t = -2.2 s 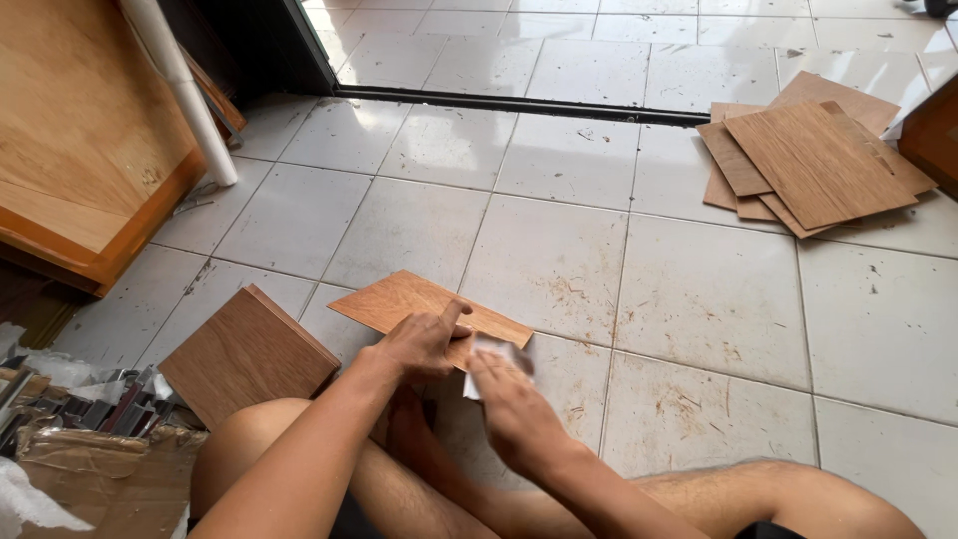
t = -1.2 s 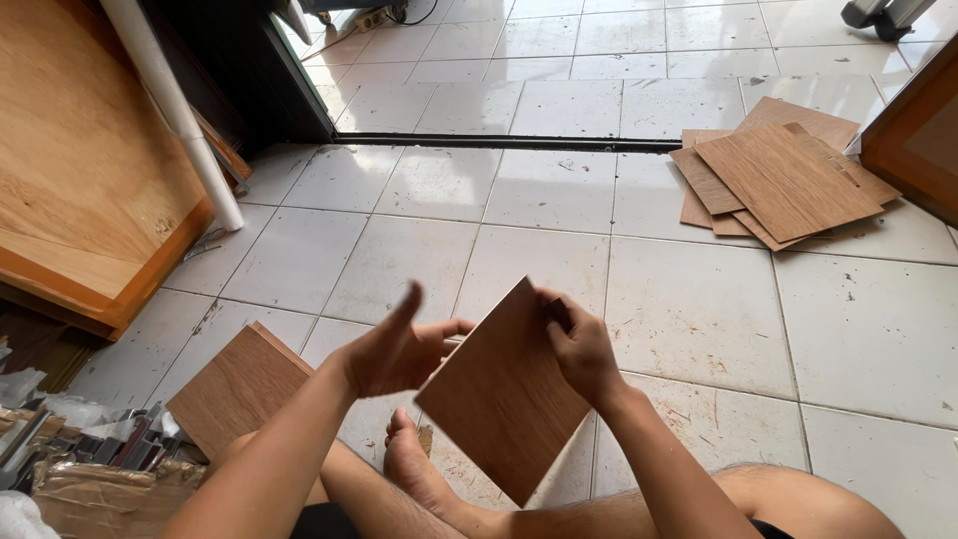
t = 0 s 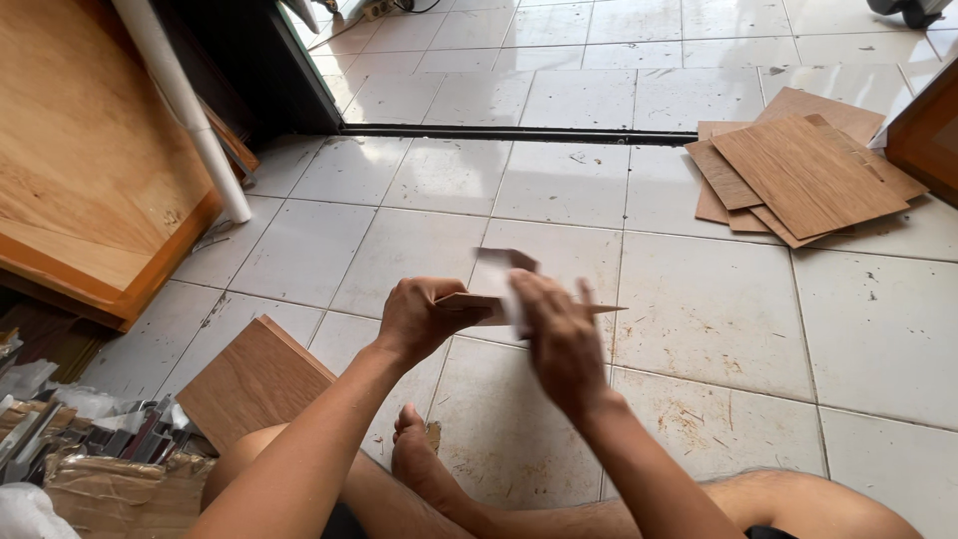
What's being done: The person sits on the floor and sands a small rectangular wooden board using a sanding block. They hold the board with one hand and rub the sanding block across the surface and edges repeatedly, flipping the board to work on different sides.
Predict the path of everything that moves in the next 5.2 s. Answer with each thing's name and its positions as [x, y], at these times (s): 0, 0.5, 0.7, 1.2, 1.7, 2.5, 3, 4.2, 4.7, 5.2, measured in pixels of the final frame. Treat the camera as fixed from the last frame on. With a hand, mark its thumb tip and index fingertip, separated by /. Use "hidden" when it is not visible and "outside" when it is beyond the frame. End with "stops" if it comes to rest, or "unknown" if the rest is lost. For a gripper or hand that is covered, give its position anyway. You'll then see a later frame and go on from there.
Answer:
small rectangular wooden board: [501, 308] [511, 296] [530, 297] [524, 292] [519, 290] [522, 299] [522, 301] [542, 288] [542, 280] [520, 287]
folded piece of sandpaper: [506, 279] [563, 272] [564, 261] [549, 257] [544, 246] [569, 308] [546, 274] [566, 240] [600, 282] [604, 312]
left hand: [482, 322]/[467, 326] [509, 301]/[499, 302] [538, 302]/[524, 301] [525, 297]/[511, 291] [519, 291]/[507, 281] [504, 298]/[480, 296] [524, 307]/[505, 266] [554, 286]/[565, 209] [543, 283]/[554, 201] [499, 290]/[497, 223]
right hand: [519, 324]/[511, 284] [580, 303]/[567, 276] [588, 304]/[565, 272] [573, 298]/[554, 263] [547, 290]/[536, 250] [579, 313]/[550, 299] [567, 310]/[534, 280] [587, 269]/[566, 224] [599, 293]/[574, 268] [608, 309]/[585, 299]

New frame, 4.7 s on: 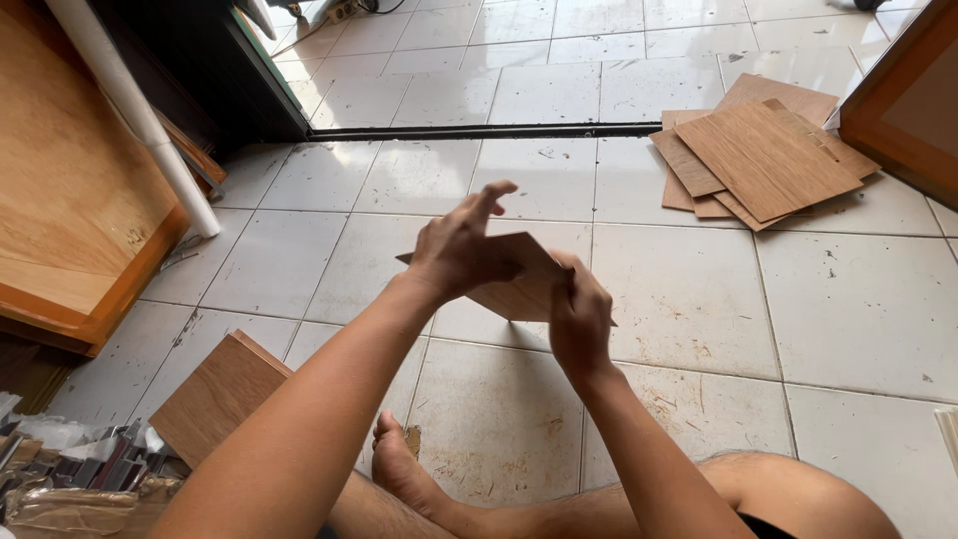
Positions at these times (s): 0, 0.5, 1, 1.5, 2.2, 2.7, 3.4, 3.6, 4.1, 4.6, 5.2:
small rectangular wooden board: [509, 279] [488, 286] [491, 325] [477, 308] [464, 312] [460, 328] [513, 346] [525, 352] [466, 307] [449, 333] [457, 327]
folded piece of sandpaper: [566, 277] [573, 306] [600, 291] [552, 261] [521, 236] [576, 266] [562, 239] [542, 229] [569, 230] [533, 327] [497, 314]
left hand: [510, 281]/[515, 199] [467, 291]/[461, 224] [449, 342]/[440, 329] [496, 300]/[493, 297] [492, 294]/[483, 305] [485, 311]/[481, 326] [514, 304]/[507, 328] [521, 313]/[518, 329] [473, 303]/[453, 320] [456, 345]/[418, 349] [504, 340]/[460, 339]
right hand: [565, 287]/[540, 264] [576, 303]/[554, 294] [583, 307]/[579, 283] [564, 297]/[548, 269] [522, 289]/[512, 248] [547, 302]/[563, 261] [549, 296]/[551, 251] [538, 302]/[535, 244] [580, 285]/[555, 248] [540, 344]/[512, 340] [520, 340]/[480, 323]

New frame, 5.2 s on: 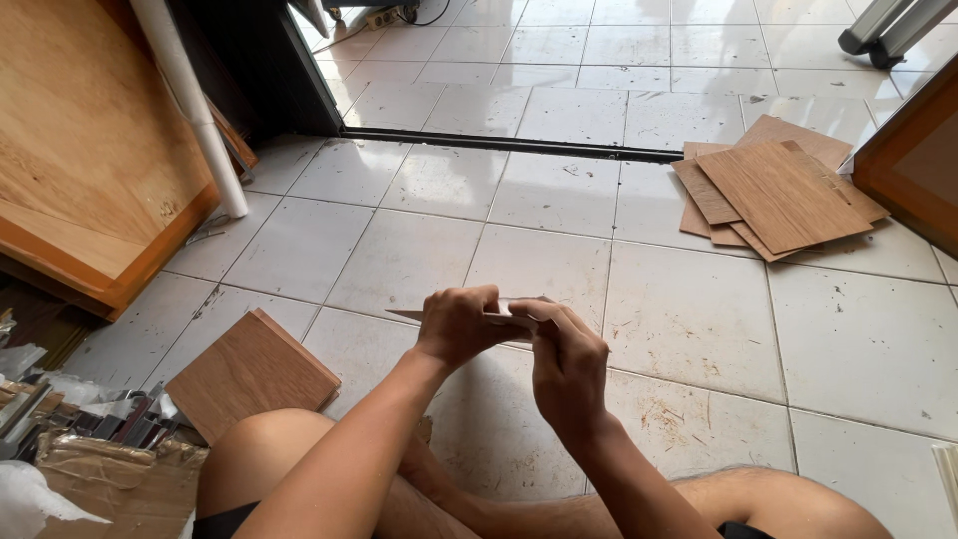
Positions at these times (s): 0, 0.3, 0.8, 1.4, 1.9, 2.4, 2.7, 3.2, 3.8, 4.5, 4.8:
small rectangular wooden board: [486, 320] [497, 318] [491, 311] [542, 317] [513, 341] [500, 347] [501, 343] [512, 345] [502, 342] [491, 349] [498, 343]
folded piece of sandpaper: [533, 308] [586, 282] [632, 264] [651, 276] [628, 240] [582, 229] [593, 219] [593, 208] [599, 211] [586, 265] [600, 287]
left hand: [531, 337]/[487, 333] [542, 332]/[499, 325] [528, 317]/[485, 313] [527, 307]/[516, 324] [522, 326]/[521, 343] [510, 312]/[495, 336] [510, 306]/[498, 331] [517, 310]/[499, 332] [507, 312]/[491, 332] [480, 323]/[467, 344] [492, 320]/[484, 340]
right hand: [552, 335]/[517, 315] [569, 337]/[538, 307] [560, 319]/[530, 282] [602, 310]/[612, 271] [557, 302]/[552, 265] [531, 303]/[532, 255] [528, 295]/[531, 249] [539, 290]/[519, 245] [561, 310]/[542, 269] [554, 334]/[553, 295] [560, 339]/[568, 303]

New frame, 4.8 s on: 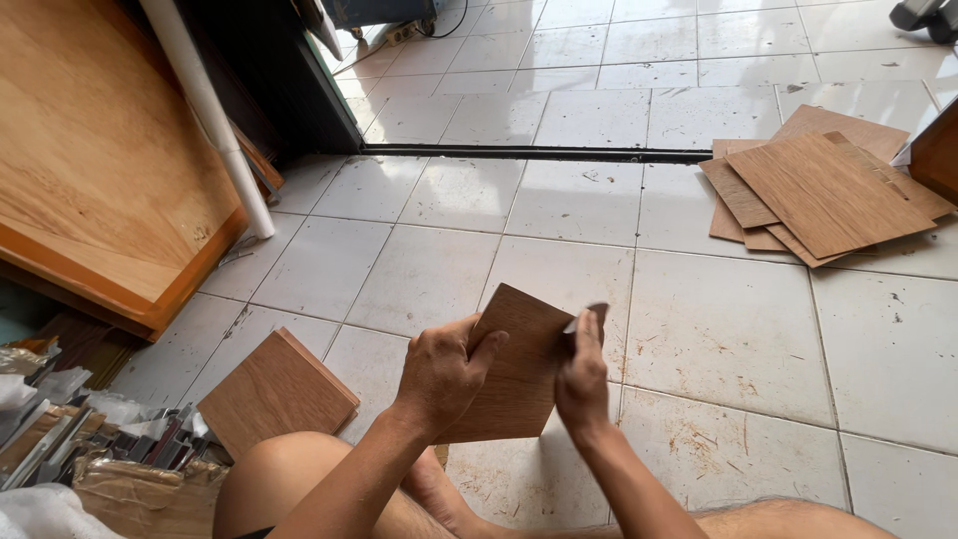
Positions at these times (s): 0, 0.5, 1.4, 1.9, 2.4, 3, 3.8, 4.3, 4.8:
small rectangular wooden board: [504, 367] [464, 355] [551, 355] [488, 345] [513, 378] [533, 367] [542, 396] [545, 386] [542, 373]
folded piece of sandpaper: [588, 323] [629, 360] [458, 428] [458, 428] [552, 421] [256, 397] [462, 273] [442, 267] [373, 297]
left hand: [498, 343]/[490, 363] [405, 322]/[417, 331] [467, 320]/[445, 301] [452, 368]/[456, 355] [459, 402]/[471, 384] [482, 354]/[513, 356] [515, 355]/[530, 378] [503, 355]/[532, 387] [488, 348]/[519, 380]
right hand: [576, 357]/[584, 318] [621, 381]/[621, 348] [653, 337]/[633, 345] [574, 395]/[579, 428] [643, 456]/[642, 444] [538, 454]/[518, 398] [566, 284]/[573, 240] [564, 287]/[562, 232] [540, 332]/[524, 275]

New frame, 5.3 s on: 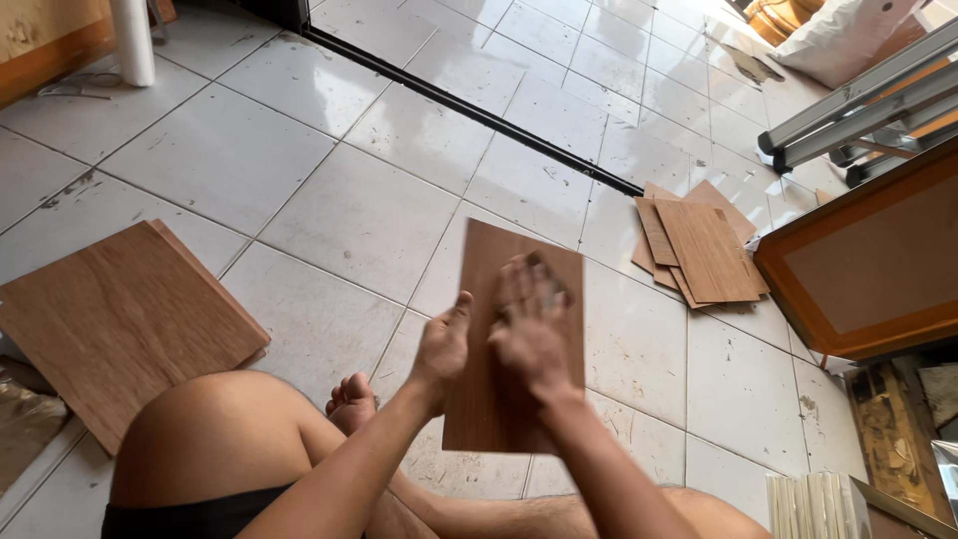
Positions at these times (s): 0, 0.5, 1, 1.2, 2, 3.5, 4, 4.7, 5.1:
small rectangular wooden board: [516, 338] [495, 322] [460, 306] [467, 308] [444, 301] [523, 358] [559, 346] [554, 357] [558, 359]
folded piece of sandpaper: [539, 287] [505, 342] [471, 382] [558, 339] [537, 342] [531, 344] [624, 286] [625, 284] [636, 288]
left hand: [468, 302]/[457, 343] [439, 293]/[439, 336] [405, 300]/[425, 311] [415, 301]/[430, 309] [390, 302]/[416, 314] [477, 295]/[497, 323] [443, 261]/[524, 282] [522, 371]/[524, 342] [523, 367]/[524, 340]
right hand: [505, 332]/[508, 274] [465, 362]/[470, 311] [450, 423]/[442, 355] [525, 361]/[541, 310] [524, 368]/[543, 317] [481, 371]/[485, 309] [607, 283]/[647, 252] [596, 274]/[643, 269] [623, 290]/[635, 275]

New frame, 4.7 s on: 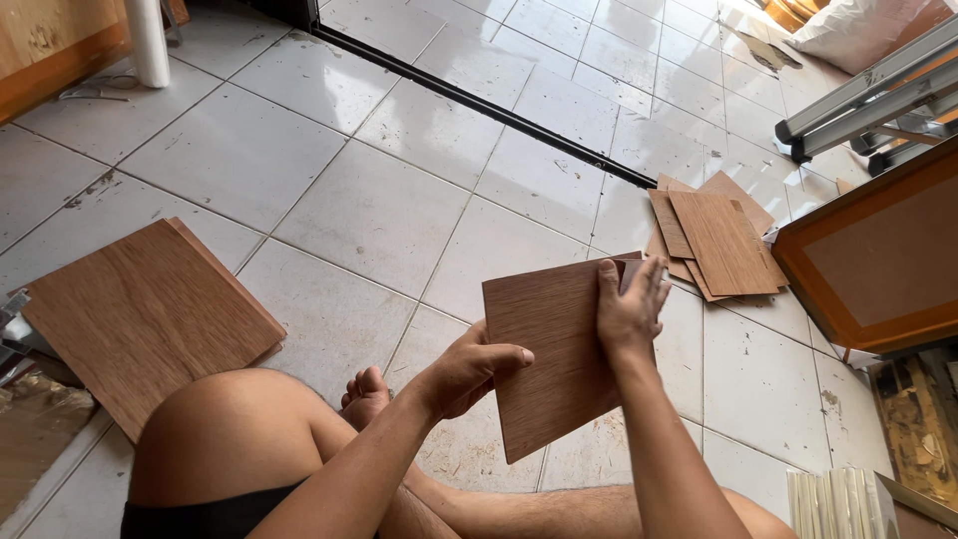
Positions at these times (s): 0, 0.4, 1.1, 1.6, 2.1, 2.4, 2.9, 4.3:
small rectangular wooden board: [564, 352] [568, 353] [565, 356] [545, 358] [531, 346] [506, 324] [499, 350] [502, 351]
folded piece of sandpaper: [636, 275] [648, 282] [562, 261] [589, 280] [549, 353] [551, 344] [547, 360] [549, 355]
left hand: [532, 366]/[534, 336] [533, 362]/[534, 334] [539, 367]/[538, 350] [525, 349]/[520, 337] [463, 302]/[494, 325] [433, 303]/[435, 306] [484, 322]/[469, 331] [496, 329]/[466, 340]
right hand: [606, 268]/[654, 263] [633, 284]/[646, 268] [548, 326]/[530, 261] [598, 322]/[600, 286] [534, 415]/[525, 370] [547, 400]/[544, 359] [558, 412]/[551, 366] [560, 401]/[558, 362]

